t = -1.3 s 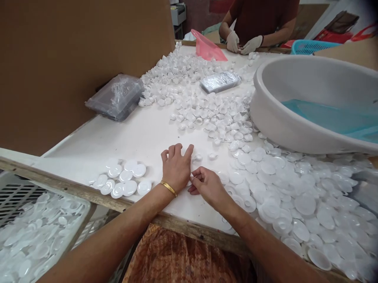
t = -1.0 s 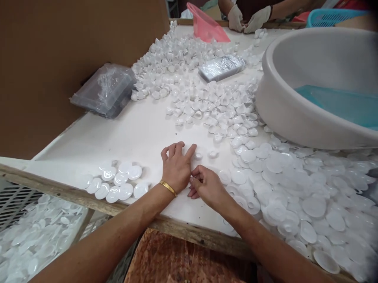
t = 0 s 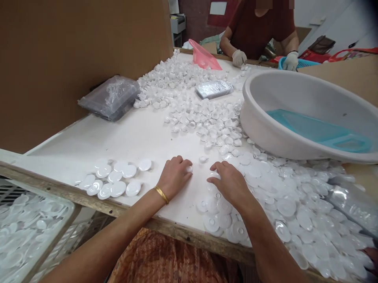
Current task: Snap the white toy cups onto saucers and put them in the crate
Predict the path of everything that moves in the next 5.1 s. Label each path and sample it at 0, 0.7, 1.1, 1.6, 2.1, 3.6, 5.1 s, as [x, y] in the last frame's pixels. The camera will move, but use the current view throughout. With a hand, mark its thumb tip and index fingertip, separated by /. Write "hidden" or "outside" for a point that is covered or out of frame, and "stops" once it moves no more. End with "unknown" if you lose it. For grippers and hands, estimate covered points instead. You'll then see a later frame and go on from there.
white toy saucer: [215, 175] [188, 174] [186, 173] [187, 177] hidden [151, 171] [151, 171]
small white toy cup: [203, 160] [203, 160] [203, 160] [203, 160] [203, 160] [192, 169] hidden
left hand: [190, 172]/[192, 166] [184, 177]/[189, 176] [184, 172]/[187, 174] [186, 156]/[189, 153] [190, 162]/[196, 149] [193, 175]/[198, 161] [191, 165]/[194, 169]
right hand: [212, 177]/[212, 172] [191, 174]/[192, 170] [189, 174]/[190, 170] [189, 174]/[190, 171] [190, 173]/[190, 172] [206, 163]/[207, 165] [195, 165]/[196, 169]

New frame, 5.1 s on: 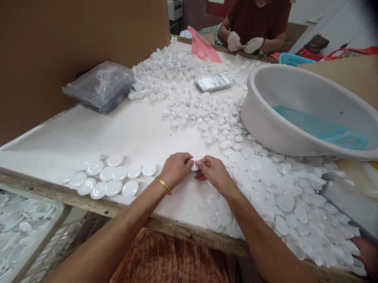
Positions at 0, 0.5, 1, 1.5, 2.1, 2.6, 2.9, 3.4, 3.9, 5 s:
white toy saucer: [194, 165] [196, 169] [198, 168] [200, 160] [194, 170] [190, 171] [188, 172] [170, 170] [150, 169] [150, 169]
left hand: [193, 161]/[195, 166] [197, 147]/[198, 142] [202, 149]/[205, 145] [188, 141]/[193, 143] [197, 145]/[197, 143] [198, 145]/[200, 142] [194, 150]/[194, 151] [171, 151]/[170, 142] [211, 146]/[212, 143] [191, 166]/[188, 168]
right hand: [196, 161]/[198, 166] [197, 165]/[197, 167] [199, 166]/[200, 166] [204, 160]/[204, 160] [195, 167]/[196, 166] [196, 165]/[198, 164] [192, 173]/[192, 170] [219, 173]/[221, 171] [216, 172]/[219, 173] [196, 166]/[197, 164]

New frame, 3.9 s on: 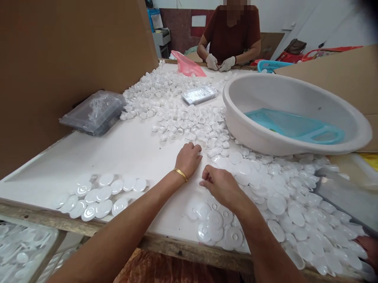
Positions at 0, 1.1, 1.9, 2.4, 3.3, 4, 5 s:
white toy saucer: hidden [180, 179] [176, 186] [174, 191] [134, 210] stops
left hand: [198, 156]/[199, 152] [179, 178]/[176, 180] [188, 168]/[188, 161] [171, 163]/[175, 159] [182, 127]/[179, 121] [174, 157]/[172, 141] [155, 156]/[159, 148]
right hand: [203, 181]/[205, 182] [183, 177]/[184, 175] [184, 184]/[184, 178] [177, 189]/[176, 186] [195, 169]/[190, 165] [203, 170]/[201, 159] [199, 172]/[197, 161]

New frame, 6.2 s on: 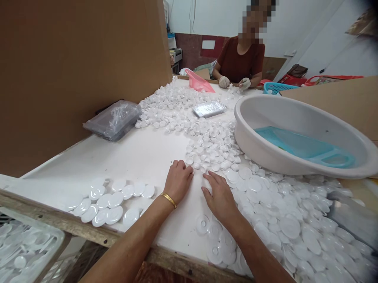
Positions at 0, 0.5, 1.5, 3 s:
left hand: [191, 174]/[192, 175] [185, 173]/[186, 181] [194, 203]/[194, 205] [193, 188]/[193, 191]
right hand: [206, 187]/[204, 176] [207, 185]/[204, 175] [206, 184]/[202, 179] [196, 188]/[195, 184]

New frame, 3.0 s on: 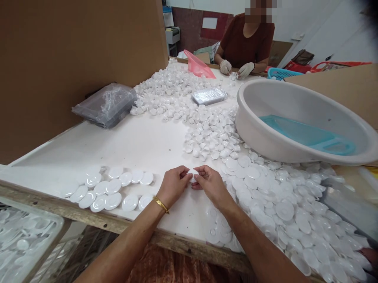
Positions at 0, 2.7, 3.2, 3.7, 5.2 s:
white toy saucer: [193, 175] [183, 191] [183, 191] hidden hidden
bunch of white cups on saucers: [106, 191] [106, 191] [106, 191] [106, 191] [138, 183]
left hand: [191, 175]/[192, 178] [83, 177]/[82, 165] [82, 177]/[82, 167] [89, 179]/[88, 167] [132, 203]/[132, 170]

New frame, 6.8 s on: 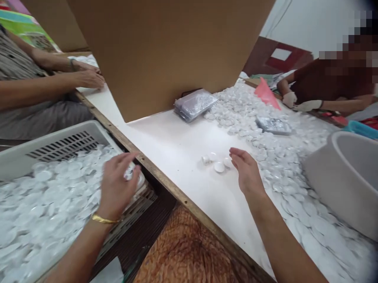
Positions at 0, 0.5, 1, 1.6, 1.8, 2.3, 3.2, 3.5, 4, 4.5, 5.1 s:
small handful of white cups on saucers: [217, 162] [225, 168] [162, 148] hidden hidden hidden hidden hidden hidden hidden hidden
white slotted plastic crate: [56, 197] [56, 197] [56, 197] outside outside outside outside outside outside outside outside
left hand: [141, 167]/[142, 151] [233, 169]/[231, 162] [171, 152]/[165, 139] [111, 225]/[104, 205] [111, 222]/[107, 209] [112, 221]/[104, 217] [113, 220]/[103, 217] [113, 221]/[102, 217] [110, 222]/[99, 220] stops
right hand: [230, 154]/[229, 149] [241, 174]/[240, 167] [230, 181]/[226, 175] [195, 222]/[189, 197] [197, 222]/[189, 199] [196, 220]/[188, 198] [196, 219]/[188, 200] [196, 220]/[188, 200] [195, 219]/[187, 200] stops

